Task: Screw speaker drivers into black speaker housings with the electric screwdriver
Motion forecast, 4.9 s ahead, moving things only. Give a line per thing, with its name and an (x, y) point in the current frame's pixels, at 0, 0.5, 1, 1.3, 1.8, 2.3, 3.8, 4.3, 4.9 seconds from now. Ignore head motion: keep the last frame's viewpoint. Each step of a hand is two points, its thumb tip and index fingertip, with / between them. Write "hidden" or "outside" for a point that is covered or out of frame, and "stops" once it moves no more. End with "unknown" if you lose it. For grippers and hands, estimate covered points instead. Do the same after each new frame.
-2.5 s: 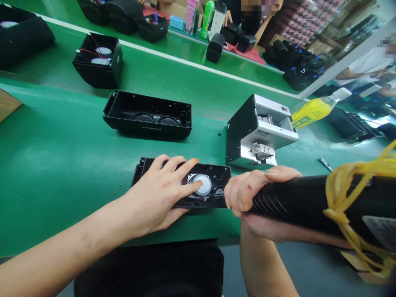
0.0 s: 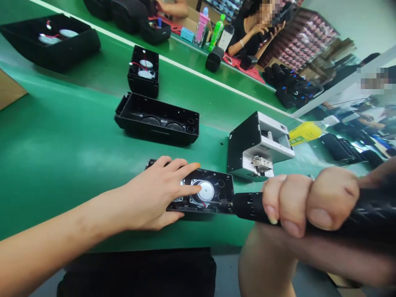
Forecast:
black electric screwdriver: (346, 210) (272, 201) (263, 199) (259, 211) (265, 217) (264, 221) outside outside (323, 178)
black speaker housing: (189, 188) (192, 188) (192, 188) (191, 189) (192, 189) (191, 189) (186, 191) (183, 193) (180, 191)
left hand: (180, 210)/(200, 191) (182, 211)/(199, 192) (181, 212)/(199, 192) (182, 211)/(197, 193) (183, 211)/(198, 193) (181, 212)/(198, 193) (176, 200)/(202, 190) (157, 203)/(180, 183) (161, 203)/(177, 190)

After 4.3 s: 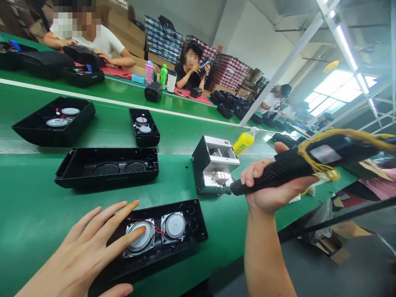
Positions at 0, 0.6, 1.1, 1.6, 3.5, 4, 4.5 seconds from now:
black electric screwdriver: (297, 163) (204, 208) (200, 198) (197, 204) (296, 152) (267, 148) (291, 162)
left hand: (123, 265)/(144, 229) (126, 262)/(143, 239) stops
right hand: (333, 176)/(267, 151) (216, 225)/(175, 188) (215, 215)/(172, 183) (216, 220)/(176, 183) (324, 162)/(271, 142) (281, 153)/(251, 138) (335, 172)/(262, 142)

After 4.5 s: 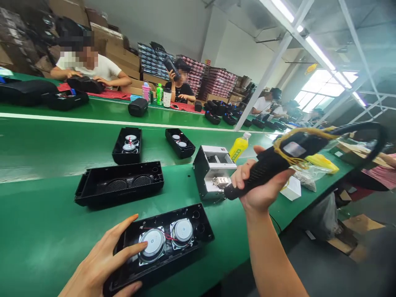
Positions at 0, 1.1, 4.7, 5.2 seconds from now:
black electric screwdriver: (272, 163) (180, 204) hidden hidden
black speaker housing: hidden (163, 244) (104, 130) (104, 130)
round speaker driver with red wire: hidden hidden outside (14, 119)
right hand: (302, 168)/(249, 148) (159, 238)/(128, 208) unknown

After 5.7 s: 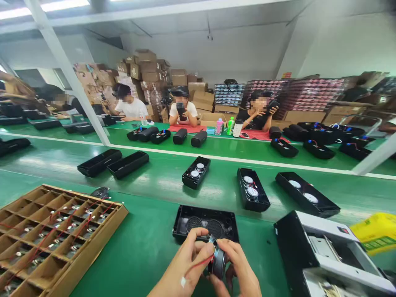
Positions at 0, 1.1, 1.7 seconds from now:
black speaker housing: (205, 227) outside outside
round speaker driver with red wire: (215, 260) outside outside
left hand: (209, 241)/(210, 233) outside outside

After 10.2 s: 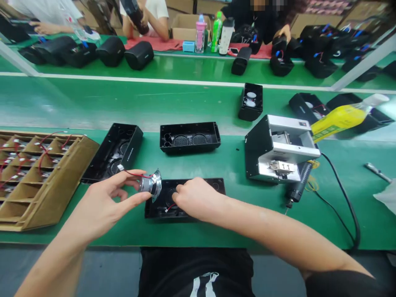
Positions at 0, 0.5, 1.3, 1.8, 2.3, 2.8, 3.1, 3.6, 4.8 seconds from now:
black electric screwdriver: (300, 181) (300, 181) (300, 181) (300, 181) (299, 184) (353, 203) outside outside (366, 168)
black speaker housing: (184, 200) (184, 200) (187, 196) (188, 196) (198, 193) (189, 196) (194, 196) (216, 198) (218, 197)
round speaker driver with red wire: (150, 185) (165, 198) (178, 198) (178, 197) (177, 196) (179, 193) stops
left hand: (150, 192)/(143, 176) (163, 203)/(163, 188) (171, 204)/(177, 190) (174, 200)/(177, 191) (174, 201)/(184, 189) (188, 211)/(200, 193) (191, 205)/(206, 194) (211, 206)/(229, 196) (216, 206)/(230, 195)
right hand: (183, 199)/(184, 204) (191, 198)/(191, 200) (197, 200)/(196, 200) (217, 204)/(203, 198) (300, 173)/(309, 179) (377, 198)/(328, 180) outside outside outside/(338, 135)

